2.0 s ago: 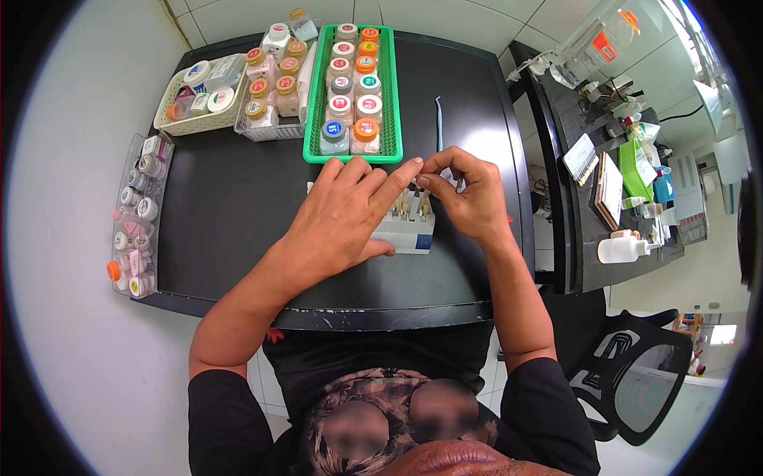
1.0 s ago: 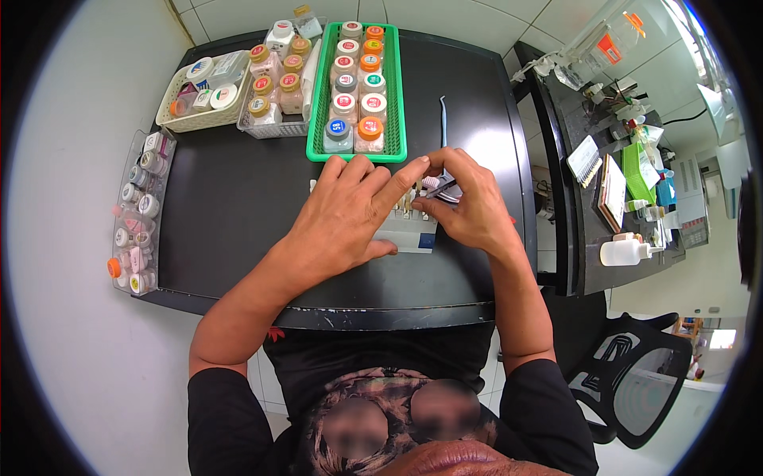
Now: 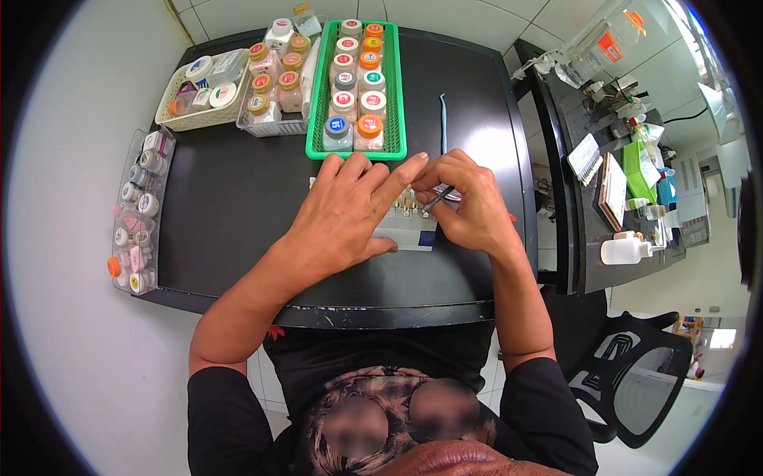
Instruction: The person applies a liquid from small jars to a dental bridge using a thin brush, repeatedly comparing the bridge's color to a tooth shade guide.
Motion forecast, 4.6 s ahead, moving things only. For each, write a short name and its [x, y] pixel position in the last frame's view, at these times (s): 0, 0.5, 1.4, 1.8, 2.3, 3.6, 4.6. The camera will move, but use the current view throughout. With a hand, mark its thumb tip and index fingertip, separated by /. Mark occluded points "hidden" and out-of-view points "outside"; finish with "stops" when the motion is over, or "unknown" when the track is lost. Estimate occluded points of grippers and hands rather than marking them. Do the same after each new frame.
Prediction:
tooth shade guide holder: [389, 224] [389, 221] [387, 220] [386, 218] [386, 218] [360, 249] [364, 247]
thin black brush: [440, 198] [438, 196] [425, 205] [421, 202] [420, 201] [438, 243] [455, 243]
left hand: [385, 239]/[423, 152] [384, 237]/[423, 151] [385, 237]/[421, 150] [385, 235]/[421, 148] [384, 234]/[421, 149] [339, 270]/[332, 207] [343, 270]/[327, 236]
right hand: [431, 193]/[426, 184] [431, 207]/[427, 173] [428, 206]/[421, 174] [429, 204]/[422, 172] [428, 202]/[417, 170] [428, 236]/[416, 208] [421, 231]/[427, 221]

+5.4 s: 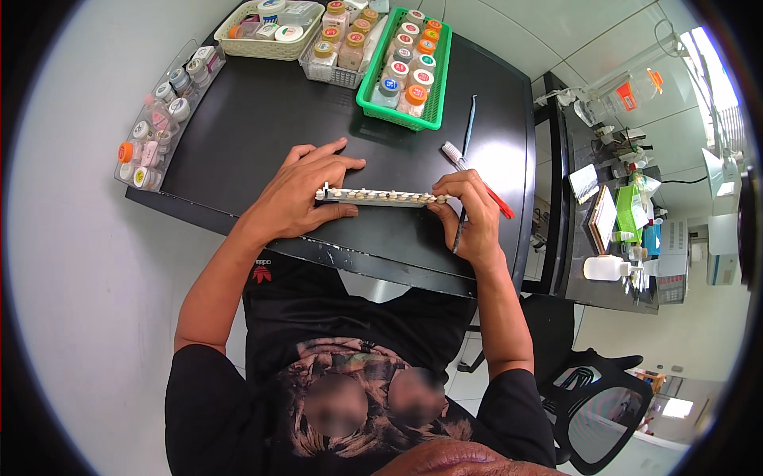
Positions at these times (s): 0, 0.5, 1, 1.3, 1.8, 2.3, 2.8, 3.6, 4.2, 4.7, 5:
tooth shade guide holder: [380, 198] [381, 198] [370, 175] [354, 156] [345, 158] [321, 147] stops
fan-out set of tooth shade tabs: [440, 199] [450, 195] [465, 144] [435, 154] [429, 164] [440, 151] [434, 145] [442, 147] [443, 153] [443, 159] [439, 161]
thin black brush: [459, 231] [470, 225] [519, 158] [488, 169] [481, 171] [488, 167] [486, 170] [489, 172] [487, 170] [482, 174] [477, 176]
left hand: [353, 213]/[327, 194] [355, 214]/[326, 194] [348, 206]/[336, 157] [342, 167]/[320, 143] [326, 169]/[283, 160] [441, 179]/[446, 145] [423, 154]/[435, 134] [428, 151]/[430, 145] [426, 162]/[430, 151] [430, 166]/[431, 158] [428, 168]/[430, 158]
right hand: [428, 202]/[440, 191] [442, 190]/[449, 187] [471, 141]/[468, 124] [439, 155]/[435, 131] [432, 162]/[431, 143] [443, 152]/[445, 138] [443, 149]/[444, 136] [444, 150]/[445, 137] [441, 155]/[448, 142] [440, 156]/[449, 153] [440, 157]/[449, 156]

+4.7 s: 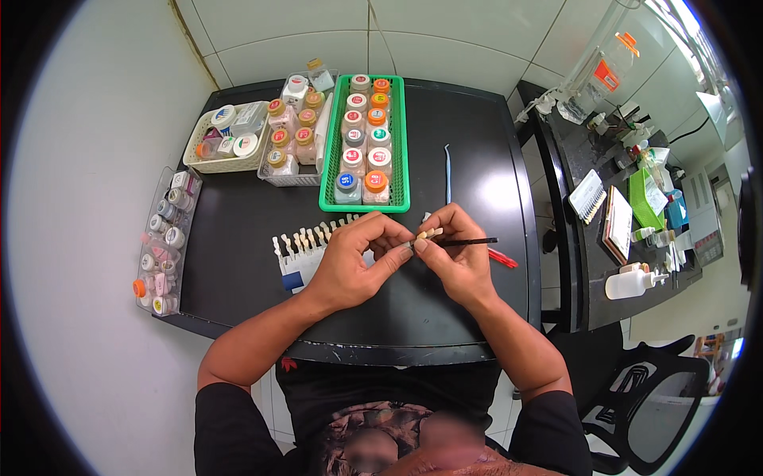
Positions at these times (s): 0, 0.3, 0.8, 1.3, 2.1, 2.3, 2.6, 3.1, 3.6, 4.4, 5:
fan-out set of tooth shade tabs: [420, 238] [417, 241] [416, 240] [417, 236] [413, 231] [407, 218] [405, 218] [407, 220] stops
thin black brush: [464, 242] [461, 245] [462, 247] [463, 251] [480, 236] [477, 239] [474, 248] [475, 255] [475, 253] [479, 261] [483, 267]
left hand: [408, 250]/[408, 240] [407, 252]/[407, 240] [406, 250]/[401, 237] [404, 245]/[399, 236] [400, 236]/[405, 213] [394, 227]/[400, 206] [392, 229]/[395, 209] [396, 234]/[396, 217] [396, 237]/[397, 220] [397, 241]/[401, 223] [396, 241]/[401, 225]
right hand: [416, 237]/[426, 230] [417, 237]/[427, 232] [417, 235]/[426, 231] [413, 237]/[417, 227] [427, 228]/[435, 199] [433, 239]/[432, 217] [419, 233]/[432, 216] [420, 229]/[435, 225] [420, 230]/[436, 226] [419, 236]/[435, 234] [419, 240]/[435, 238]

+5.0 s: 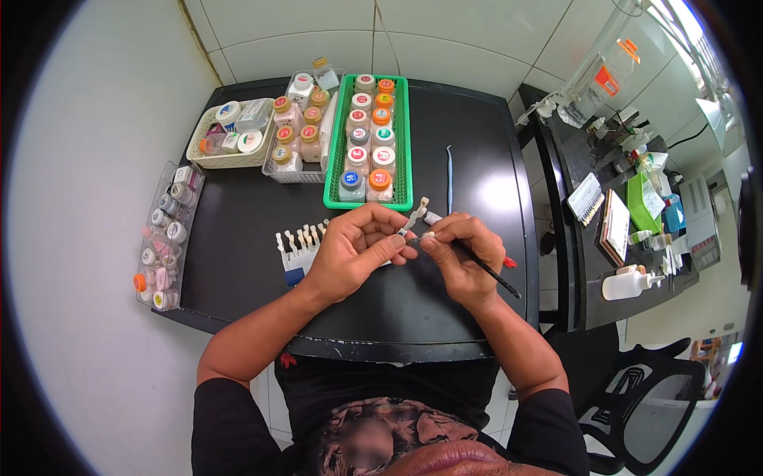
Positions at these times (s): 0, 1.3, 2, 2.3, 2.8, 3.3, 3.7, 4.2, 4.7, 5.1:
thin black brush: [484, 265] [487, 269] [483, 276] [482, 277] [484, 276] [481, 277] [485, 276] [482, 280] [478, 282] [483, 255]
left hand: [399, 239]/[404, 223] [400, 240]/[407, 228] [400, 243]/[406, 229] [400, 244]/[406, 230] [400, 245]/[406, 229] [401, 247]/[408, 231] [401, 247]/[406, 230] [404, 251]/[407, 234] [406, 253]/[407, 239] [404, 251]/[406, 233]
right hand: [421, 238]/[437, 236] [423, 242]/[439, 240] [421, 241]/[440, 236] [419, 242]/[439, 237] [420, 242]/[440, 238] [418, 243]/[437, 242] [423, 241]/[443, 233] [421, 244]/[437, 238] [420, 246]/[434, 243] [441, 236]/[438, 229]

